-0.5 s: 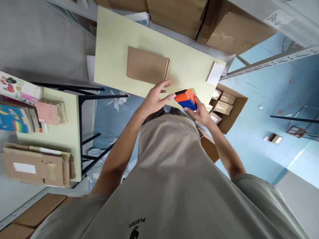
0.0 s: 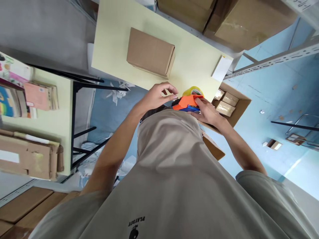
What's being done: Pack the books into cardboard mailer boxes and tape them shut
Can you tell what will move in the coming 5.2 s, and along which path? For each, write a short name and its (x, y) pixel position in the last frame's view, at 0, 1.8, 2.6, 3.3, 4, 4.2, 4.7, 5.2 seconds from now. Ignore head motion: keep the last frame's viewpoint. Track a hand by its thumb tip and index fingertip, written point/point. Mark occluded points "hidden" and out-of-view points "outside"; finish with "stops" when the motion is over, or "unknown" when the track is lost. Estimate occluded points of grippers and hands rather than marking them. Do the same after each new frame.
small brown cardboard mailer box: (151, 53) (151, 53) (151, 53) (157, 51) (159, 50) (158, 48) (148, 58) (149, 60)
orange and blue tape dispenser: (189, 102) (185, 86) (181, 87) (177, 88) (192, 55) (187, 63) (156, 84) (189, 89)
right hand: (185, 113)/(188, 102) (178, 89)/(189, 86) (176, 92)/(181, 87) (174, 95)/(177, 89) (194, 54)/(193, 58) (186, 70)/(185, 63) (155, 88)/(149, 88) (184, 94)/(186, 91)

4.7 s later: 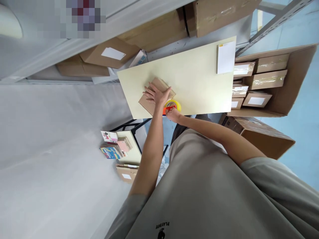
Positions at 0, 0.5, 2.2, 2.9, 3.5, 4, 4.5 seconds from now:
small brown cardboard mailer box: (156, 96) (158, 96) (152, 101) (152, 101) (155, 101) (162, 97) (167, 96)
orange and blue tape dispenser: (171, 108) (200, 95) (178, 83) outside outside stops
left hand: (168, 88)/(151, 83) (172, 90)/(152, 81) (173, 108)/(170, 95) (163, 7)/outside (148, 84)/(142, 81) (152, 102)/(152, 99) (160, 97)/(158, 99)
right hand: (171, 113)/(168, 113) (198, 103)/(199, 97) (173, 90)/(178, 85) outside (175, 95)/(174, 101) (181, 94)/(180, 91) (180, 91)/(184, 97)

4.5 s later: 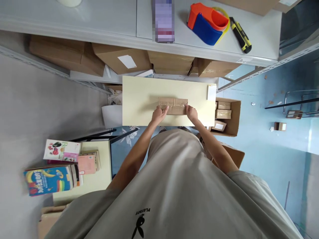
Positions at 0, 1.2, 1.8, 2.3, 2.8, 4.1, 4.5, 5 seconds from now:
small brown cardboard mailer box: (173, 106) (188, 103) stops
white adhesive label: (212, 92) (212, 92) (208, 93) (215, 96) (217, 110) (188, 112) (166, 118) (154, 109)
left hand: (167, 106)/(162, 109) (173, 117)/(169, 106) (191, 119)/(190, 104) (205, 111)/(206, 98) (206, 108)/(205, 100) (181, 112)/(178, 115) (167, 118)/(168, 119) unknown
right hand: (186, 105)/(185, 110) (202, 111)/(200, 106) (205, 93)/(204, 85) (214, 106)/(210, 109) (212, 120)/(213, 119) (191, 101)/(193, 103) (164, 116)/(168, 119) (162, 112)/(168, 114)

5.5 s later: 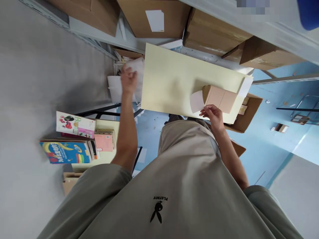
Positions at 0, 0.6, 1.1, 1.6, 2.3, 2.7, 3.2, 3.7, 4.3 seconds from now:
white adhesive label: (197, 101) (220, 104) (224, 108) (219, 103) (214, 98) (213, 98) (216, 99) stops
right hand: (204, 106)/(205, 109) (226, 107)/(221, 105) (235, 116)/(232, 117) (232, 104)/(227, 108) (220, 101)/(219, 103) (220, 101)/(220, 103) (213, 114)/(213, 101) (210, 105)/(212, 93) (202, 107)/(207, 91)

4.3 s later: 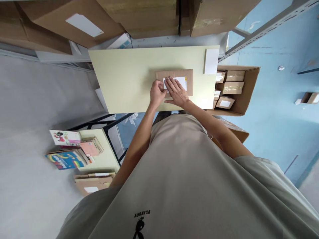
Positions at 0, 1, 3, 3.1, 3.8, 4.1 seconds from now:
small brown cardboard mailer box: (174, 83) (173, 83) (246, 106) (247, 102) (247, 102) hidden
white adhesive label: (175, 84) (173, 84) (251, 115) hidden hidden hidden
right hand: (161, 100)/(164, 80) (188, 96)/(188, 91) (259, 114)/(262, 113) (256, 113)/(256, 111) (191, 97)/(190, 95) (138, 115)/(142, 108)

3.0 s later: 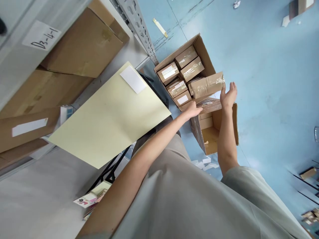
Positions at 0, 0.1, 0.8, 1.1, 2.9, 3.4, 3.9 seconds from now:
white and pink picture book: (86, 199) (86, 199) (86, 199) (86, 199) (79, 206) outside (124, 209)
left hand: (203, 110)/(203, 106) (205, 113)/(203, 112) (114, 160)/(120, 151) (95, 204)/(101, 192) (116, 232)/(118, 224) (137, 220)/(137, 216) (143, 211)/(141, 210)
right hand: (223, 87)/(228, 82) (220, 88)/(221, 84) (135, 127)/(137, 122) (95, 178)/(101, 164) (74, 210)/(74, 202) outside/(96, 230) (124, 212)/(122, 204)

